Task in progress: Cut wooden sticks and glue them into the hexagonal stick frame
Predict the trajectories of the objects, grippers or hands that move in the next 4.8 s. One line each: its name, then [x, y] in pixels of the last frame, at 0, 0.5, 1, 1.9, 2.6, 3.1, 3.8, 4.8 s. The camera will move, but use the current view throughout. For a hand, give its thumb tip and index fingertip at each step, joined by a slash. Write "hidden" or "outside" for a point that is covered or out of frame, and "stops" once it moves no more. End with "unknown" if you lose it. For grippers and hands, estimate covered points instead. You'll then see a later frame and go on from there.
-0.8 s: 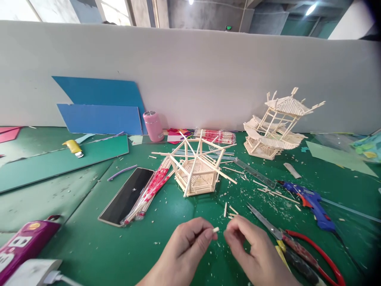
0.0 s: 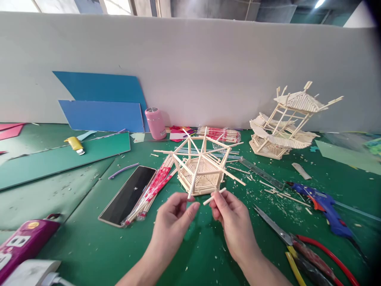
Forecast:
short wooden stick: [214, 196] [204, 184] [206, 178] [208, 162] [204, 161] [204, 160] [203, 162] [217, 221]
left hand: [200, 203]/[196, 204] [202, 183]/[204, 182] [202, 179]/[205, 177] [202, 167]/[209, 161] [199, 165]/[201, 170] [199, 165]/[204, 165] [198, 165]/[203, 167] [223, 225]/[230, 232]
right hand: [216, 193]/[212, 206] [208, 180]/[204, 186] [212, 174]/[207, 178] [210, 160]/[209, 163] [207, 159]/[207, 162] [205, 160]/[204, 162] [205, 159]/[203, 164] [211, 232]/[211, 244]

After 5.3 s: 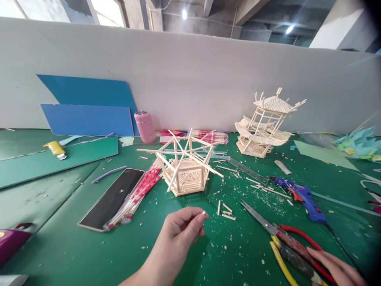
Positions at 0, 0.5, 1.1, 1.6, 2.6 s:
scissors with red and yellow handles: [273, 230] [281, 227] [263, 279] [224, 260] [214, 243]
short wooden stick: [204, 214] [203, 238] [201, 242] [192, 232] [186, 222]
left hand: [210, 213]/[211, 228] [210, 238]/[214, 251] [205, 247]/[210, 256] [190, 236]/[200, 244] [185, 227]/[191, 239]

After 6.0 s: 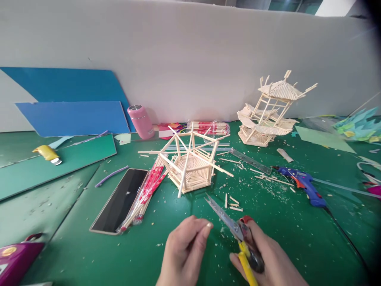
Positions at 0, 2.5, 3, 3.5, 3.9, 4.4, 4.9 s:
scissors with red and yellow handles: [239, 234] hidden hidden [268, 206] stops
short wooden stick: [209, 226] [204, 223] [209, 215] [214, 210] [204, 194] [197, 185] [191, 170]
left hand: [211, 234]/[218, 238] [210, 229]/[216, 232] [207, 217]/[214, 217] [217, 210]/[211, 198] [181, 195]/[178, 186] [188, 180]/[192, 184] [186, 165]/[190, 162]

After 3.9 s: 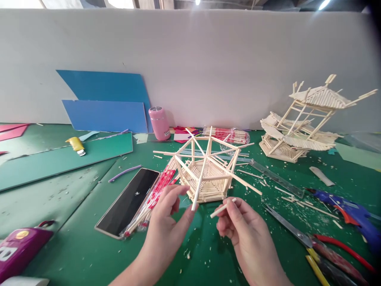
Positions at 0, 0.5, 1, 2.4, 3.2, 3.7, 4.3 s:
short wooden stick: [222, 209] [214, 196] [210, 176] [210, 166] [210, 167] [210, 168] [210, 170]
left hand: [194, 205]/[191, 193] [203, 188]/[207, 193] [203, 170]/[207, 167] [208, 170]/[212, 170] [205, 171]/[208, 176] [207, 175]/[209, 173] [206, 176]/[210, 175]
right hand: [230, 200]/[222, 212] [220, 190]/[215, 197] [216, 170]/[211, 179] [217, 161]/[214, 167] [216, 164]/[213, 169] stops

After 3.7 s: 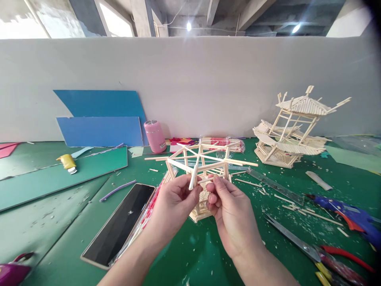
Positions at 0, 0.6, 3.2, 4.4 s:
scissors with red and yellow handles: [314, 254] [314, 254] outside outside
short wooden stick: [206, 180] [206, 183] [226, 256] [228, 251]
hexagonal stick frame: [199, 179] [200, 179] [207, 177] [207, 177]
left hand: [204, 188]/[206, 186] [202, 189]/[207, 187] [232, 259]/[244, 268] [230, 254]/[243, 273]
right hand: [214, 177]/[210, 182] [214, 178]/[210, 181] outside/[283, 270] outside/[275, 273]

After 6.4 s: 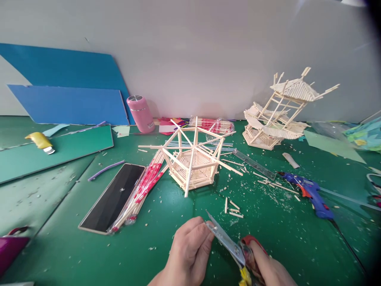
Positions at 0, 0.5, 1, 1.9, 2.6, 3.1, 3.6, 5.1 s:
scissors with red and yellow handles: hidden hidden [243, 239] [250, 254] [265, 231] [276, 216] stops
short wooden stick: [210, 226] [210, 223] [217, 228] [211, 235] [216, 221] [208, 213] [207, 177] [195, 159]
left hand: [211, 235]/[218, 249] [211, 227]/[215, 245] [219, 233]/[227, 244] [217, 238]/[225, 252] [215, 223]/[220, 219] [207, 219]/[206, 199] [194, 179]/[195, 178] [194, 165]/[202, 160]

